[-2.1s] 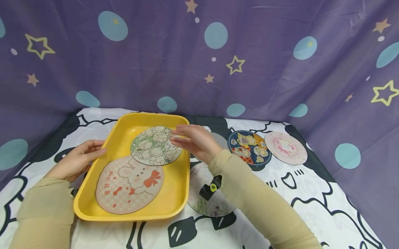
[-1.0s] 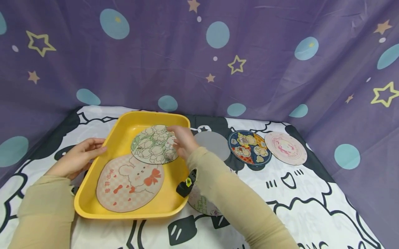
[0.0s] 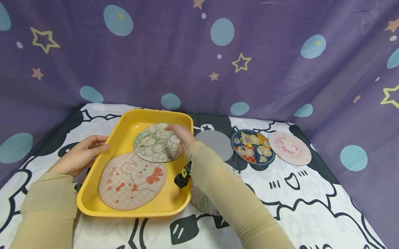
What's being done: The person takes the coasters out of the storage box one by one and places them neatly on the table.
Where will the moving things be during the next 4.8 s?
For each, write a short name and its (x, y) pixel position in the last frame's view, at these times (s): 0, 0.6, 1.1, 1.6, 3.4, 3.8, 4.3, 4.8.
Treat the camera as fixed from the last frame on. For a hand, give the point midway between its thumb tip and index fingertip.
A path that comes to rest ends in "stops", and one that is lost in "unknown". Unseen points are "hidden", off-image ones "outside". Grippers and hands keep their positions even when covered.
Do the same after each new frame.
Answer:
round green floral coaster: (158, 143) (157, 143) (156, 142) (151, 142) (151, 142) (150, 140) (150, 135) (149, 134)
right hand: (165, 127) (167, 127) (166, 128) (168, 129) (163, 136) (163, 133) stops

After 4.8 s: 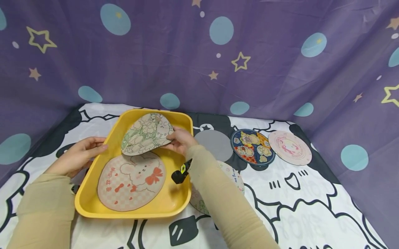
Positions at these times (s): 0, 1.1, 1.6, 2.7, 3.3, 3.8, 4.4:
round green floral coaster: (148, 134) (143, 131) (141, 132) (146, 124) (154, 123) (163, 122) (174, 126)
right hand: (161, 130) (160, 129) (159, 129) (167, 126) (175, 126) (185, 126) (195, 131)

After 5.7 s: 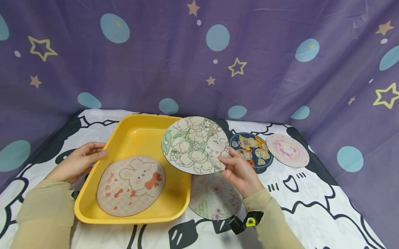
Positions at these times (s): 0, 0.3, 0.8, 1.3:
round green floral coaster: (196, 145) (203, 147) (213, 151) (222, 160)
right hand: (217, 150) (222, 152) (232, 154) (241, 162)

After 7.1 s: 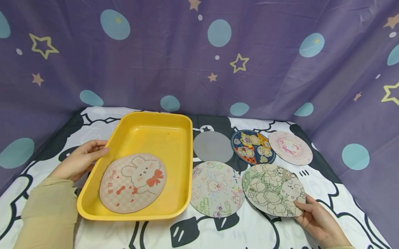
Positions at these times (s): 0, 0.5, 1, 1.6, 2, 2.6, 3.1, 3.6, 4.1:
right hand: (291, 196) (289, 195) (288, 197) (289, 196) (291, 195) (299, 192) (304, 188) (301, 185) (294, 180)

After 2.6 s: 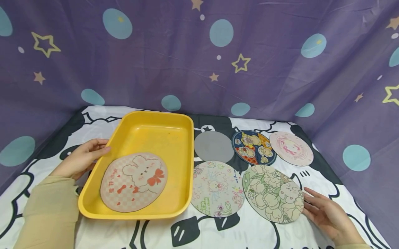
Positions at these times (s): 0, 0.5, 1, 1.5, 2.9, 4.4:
right hand: (300, 192) (305, 189) (302, 185) (294, 180) (275, 172) (265, 163)

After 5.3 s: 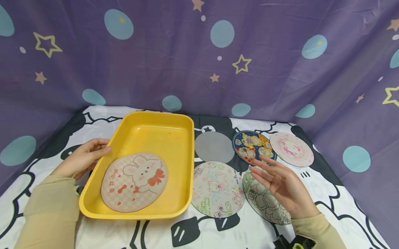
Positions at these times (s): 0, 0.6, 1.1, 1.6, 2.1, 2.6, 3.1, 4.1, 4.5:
right hand: (258, 159) (251, 158) (239, 155) (223, 152) (204, 147) (191, 141) (176, 131) (144, 131) (143, 136)

